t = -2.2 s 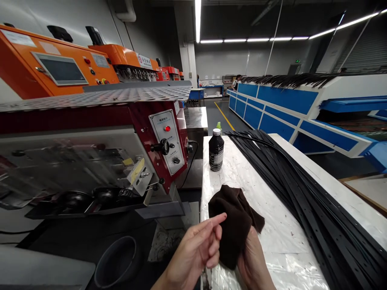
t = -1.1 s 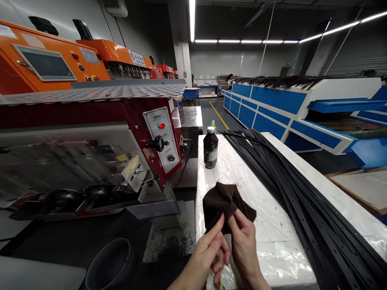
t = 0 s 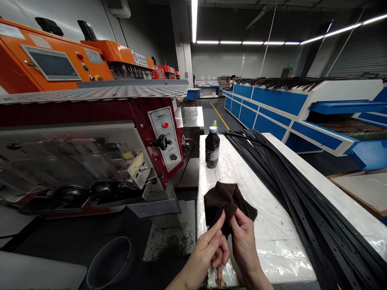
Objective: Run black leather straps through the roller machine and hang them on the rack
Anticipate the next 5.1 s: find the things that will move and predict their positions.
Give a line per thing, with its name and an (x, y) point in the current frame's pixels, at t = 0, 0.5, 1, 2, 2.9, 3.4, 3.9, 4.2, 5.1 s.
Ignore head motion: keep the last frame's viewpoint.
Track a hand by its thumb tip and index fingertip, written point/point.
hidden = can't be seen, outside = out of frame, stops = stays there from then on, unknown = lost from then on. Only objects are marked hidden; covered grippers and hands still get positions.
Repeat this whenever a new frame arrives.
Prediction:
left hand: (220, 229)/(224, 212) (214, 222)/(220, 213) (213, 208)/(221, 214) (226, 223)/(224, 227) (224, 224)/(215, 230) (222, 223)/(217, 228) (219, 218)/(217, 227) (223, 217)/(216, 228) (220, 221)/(223, 219)
right hand: (226, 211)/(223, 203) (227, 214)/(223, 211) (229, 224)/(231, 225) (223, 224)/(229, 227) (216, 230)/(225, 236) (218, 228)/(226, 232) (220, 224)/(226, 228) (218, 228)/(225, 233) (223, 226)/(225, 231)

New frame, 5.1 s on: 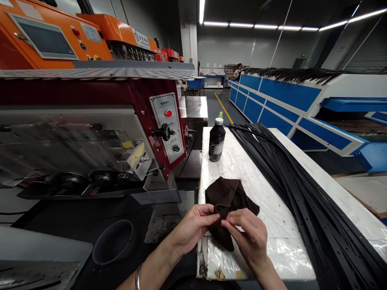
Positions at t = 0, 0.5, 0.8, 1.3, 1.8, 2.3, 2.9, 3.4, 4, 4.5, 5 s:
dark brown cloth: (229, 202) (229, 202) (229, 204) (228, 203) (228, 202) (228, 201) (228, 201) (227, 200) (227, 202) (227, 204) (222, 197)
left hand: (223, 217)/(226, 215) (225, 225)/(225, 225) (225, 217)/(223, 220) (224, 221)/(226, 221) (226, 223)/(228, 221) (224, 222)/(226, 219) (220, 218)/(225, 216) (220, 216)/(223, 215) (220, 217)/(222, 218) (219, 222)/(222, 222) (225, 226)/(221, 230)
right hand: (225, 222)/(227, 227) (224, 221)/(225, 226) (221, 226)/(222, 230) (225, 216)/(227, 223) (227, 218)/(230, 224) (226, 217)/(229, 223) (223, 212)/(225, 219) (223, 212)/(224, 218) (222, 217)/(225, 222) (221, 221)/(225, 224) (220, 231)/(219, 218)

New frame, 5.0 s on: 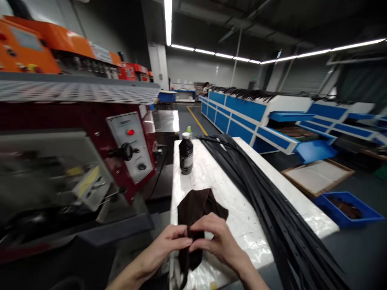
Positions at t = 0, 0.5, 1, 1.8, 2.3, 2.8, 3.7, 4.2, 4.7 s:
dark brown cloth: (198, 212) (200, 208) (198, 201) (185, 219) stops
black leather strap: hidden hidden (265, 198) (200, 198) hidden hidden hidden hidden hidden
left hand: (195, 241)/(193, 247) (197, 196)/(198, 194) (217, 217)/(219, 224) (169, 272)/(181, 275) unknown
right hand: (192, 248)/(190, 234) (258, 210)/(249, 202) (266, 195)/(266, 196) (219, 142)/(214, 142) unknown

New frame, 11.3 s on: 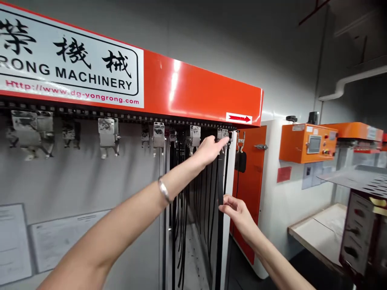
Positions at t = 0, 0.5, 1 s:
black leather strap: (220, 217) (223, 201) (223, 198)
right hand: (220, 205)/(226, 210) (220, 191)/(225, 194) (219, 184)/(224, 187)

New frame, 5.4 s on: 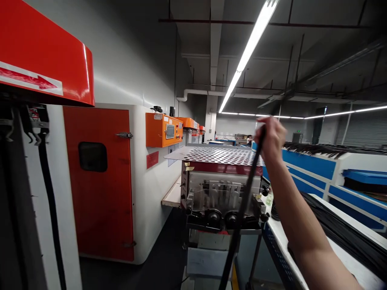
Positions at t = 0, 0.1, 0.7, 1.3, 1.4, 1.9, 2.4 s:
black leather strap: hidden (230, 177) (233, 168) (228, 150) (226, 153) (226, 156) (227, 166)

